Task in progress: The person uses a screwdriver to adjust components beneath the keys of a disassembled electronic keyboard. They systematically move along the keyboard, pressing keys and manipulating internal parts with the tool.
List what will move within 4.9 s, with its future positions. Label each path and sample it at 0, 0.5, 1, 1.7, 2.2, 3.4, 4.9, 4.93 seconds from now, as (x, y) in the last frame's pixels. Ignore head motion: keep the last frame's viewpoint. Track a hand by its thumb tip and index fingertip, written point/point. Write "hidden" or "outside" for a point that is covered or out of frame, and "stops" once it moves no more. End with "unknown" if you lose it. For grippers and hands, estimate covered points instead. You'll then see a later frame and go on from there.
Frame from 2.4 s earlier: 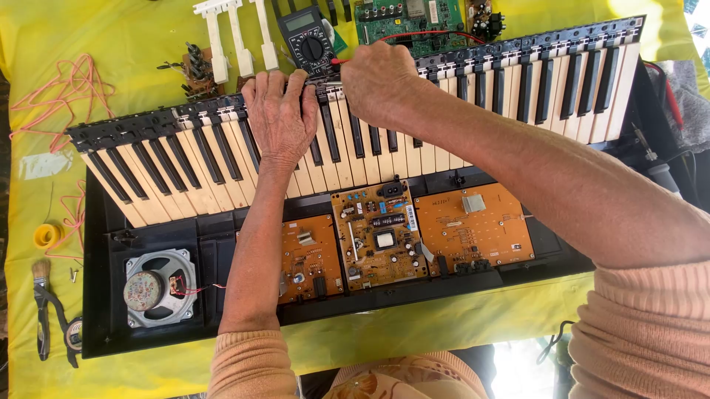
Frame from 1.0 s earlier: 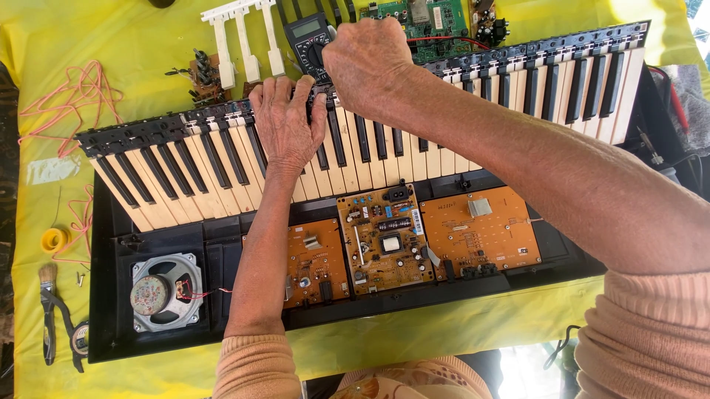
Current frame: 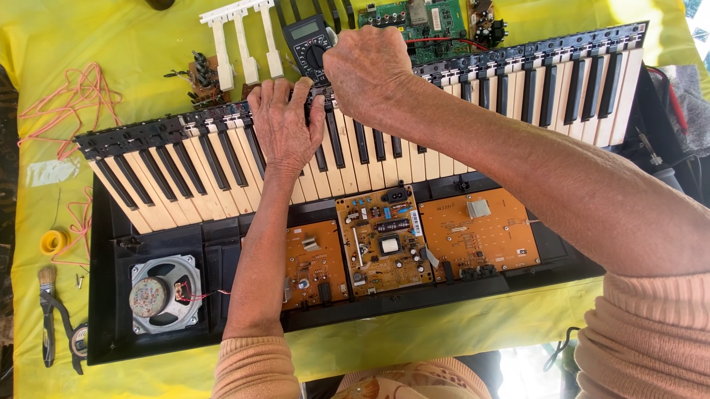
slim metal screwdriver with clear handle: (332, 50) hidden hidden (319, 85) (317, 91) (425, 178) (404, 85) (402, 84)
left hand: (319, 93)/(308, 82) (319, 94)/(309, 83) (307, 87)/(300, 101) (312, 93)/(308, 82) (306, 96)/(307, 82) (317, 91)/(309, 87) (350, 97)/(329, 78) (350, 97)/(329, 79)
right hand: (352, 82)/(356, 82) (341, 90)/(351, 64) (319, 96)/(319, 113) (358, 84)/(355, 62) (319, 99)/(335, 75) (424, 188)/(425, 181) (407, 86)/(421, 78) (405, 86)/(419, 77)

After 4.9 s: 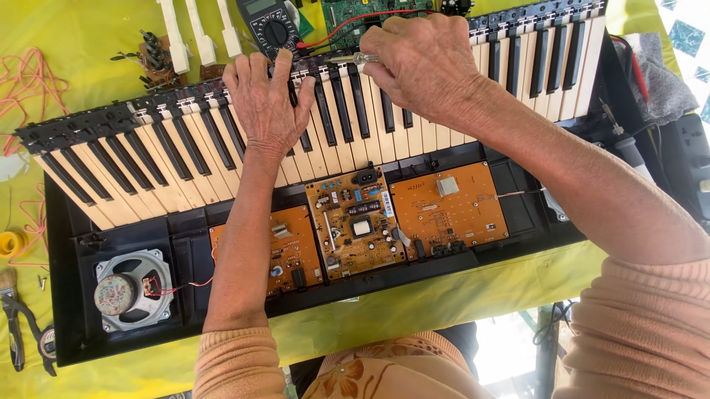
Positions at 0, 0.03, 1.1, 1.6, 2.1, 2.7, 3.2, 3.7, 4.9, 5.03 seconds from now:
slim metal screwdriver with clear handle: (364, 59) (362, 58) (348, 55) (346, 59) (329, 62) hidden hidden hidden hidden hidden
left hand: (310, 74)/(286, 54) (310, 74)/(286, 55) (305, 76)/(277, 56) (304, 74)/(280, 64) (304, 74)/(279, 63) (301, 85)/(278, 68) (303, 75)/(277, 63) (304, 77)/(279, 72) (314, 85)/(279, 65) (309, 81)/(280, 65)
right hand: (368, 60)/(381, 51) (366, 60)/(379, 50) (352, 53)/(363, 48) (351, 57)/(362, 51) (326, 61)/(365, 60) (322, 75)/(342, 75) (348, 46)/(340, 42) (327, 64)/(341, 55) (327, 61)/(347, 83) (320, 62)/(347, 76)

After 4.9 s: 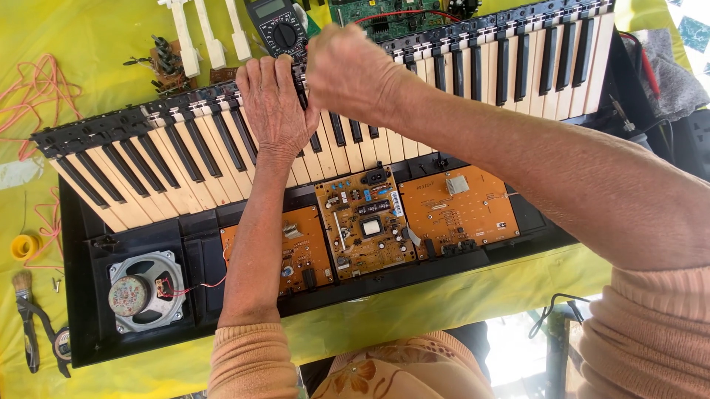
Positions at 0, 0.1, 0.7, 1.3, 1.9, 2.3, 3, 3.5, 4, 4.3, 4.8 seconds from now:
slim metal screwdriver with clear handle: hidden hidden hidden hidden (330, 55) (307, 23) (307, 23) (308, 24) (350, 62) (351, 54) (314, 53)
right hand: (337, 62)/(357, 83) (329, 63)/(357, 76) (368, 69)/(378, 65) (361, 55)/(370, 69) (369, 75)/(363, 67) (345, 62)/(358, 75) (365, 60)/(364, 53) (337, 44)/(354, 59) (386, 55)/(381, 57) (352, 66)/(370, 39) (312, 64)/(324, 43)

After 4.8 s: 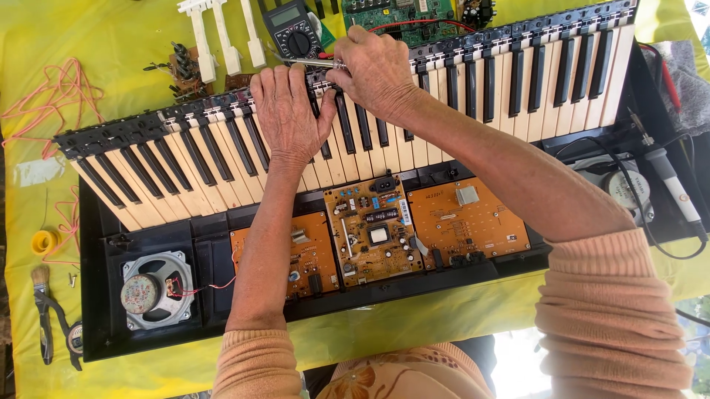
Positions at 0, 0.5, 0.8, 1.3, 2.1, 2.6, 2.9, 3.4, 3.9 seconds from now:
slim metal screwdriver with clear handle: (327, 63) (325, 69) (366, 92) (435, 163) (407, 82) (384, 69) (405, 60) (396, 67) (396, 67)
left hand: (328, 86)/(301, 73) (330, 88)/(302, 77) (333, 90)/(306, 76) (334, 88)/(308, 74) (332, 107)/(300, 71) (326, 103)/(291, 78) stops
right hand: (326, 74)/(338, 53) (344, 69)/(338, 56) (378, 89)/(377, 93) (437, 168)/(437, 162) (428, 95)/(421, 74) (390, 72)/(405, 58) (415, 60)/(430, 54) (405, 69)/(420, 66) (408, 64)/(423, 67)

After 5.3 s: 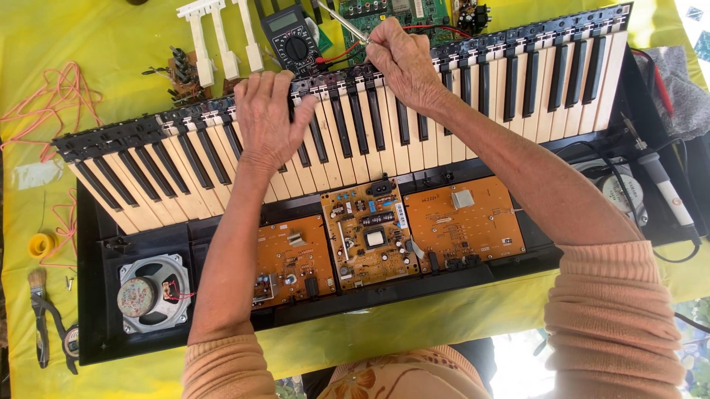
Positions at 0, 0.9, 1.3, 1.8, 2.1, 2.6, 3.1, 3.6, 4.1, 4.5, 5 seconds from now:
slim metal screwdriver with clear handle: (355, 31) (353, 41) (354, 43) (354, 43) (356, 43) (355, 43) (356, 50) (366, 50) (455, 149) (456, 157) (462, 160)
left hand: (311, 99)/(292, 79) (273, 40)/(302, 78) (278, 43)/(299, 79) (278, 82)/(287, 84) (293, 91)/(299, 80) (299, 91)/(302, 81) (301, 95)/(299, 80) (318, 116)/(301, 83) stops
right hand: (372, 43)/(378, 51) (371, 49)/(377, 58) (370, 50)/(378, 58) (369, 51)/(380, 57) (368, 51)/(378, 57) (369, 50)/(379, 57) (370, 54)/(377, 61) (382, 56)/(383, 54) (463, 155)/(467, 149) (467, 151)/(474, 153) (459, 166)/(461, 157)

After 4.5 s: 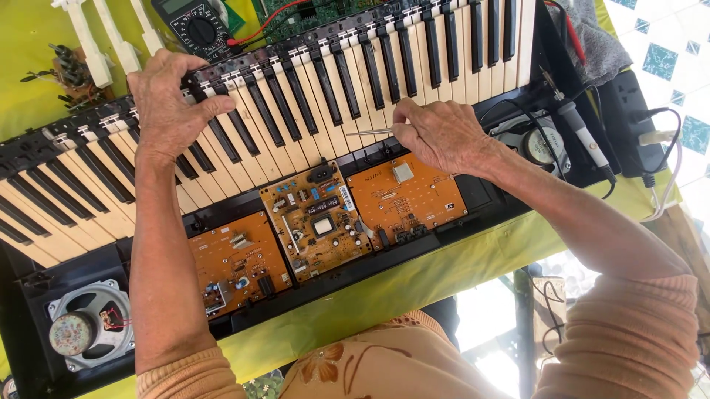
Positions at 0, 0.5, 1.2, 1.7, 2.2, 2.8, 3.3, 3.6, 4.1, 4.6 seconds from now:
slim metal screwdriver with clear handle: (388, 131) (394, 133) (398, 141) (403, 143) (400, 134) (389, 147) (387, 150) (393, 140) (397, 138) (368, 73)
right hand: (397, 123)/(407, 124) (392, 140)/(393, 131) (399, 143)/(402, 141) (407, 145)/(408, 141) (399, 139)/(404, 134) (392, 148)/(396, 144) (388, 154)/(392, 149) (391, 147)/(397, 142) (394, 144)/(398, 138) (372, 83)/(367, 65)

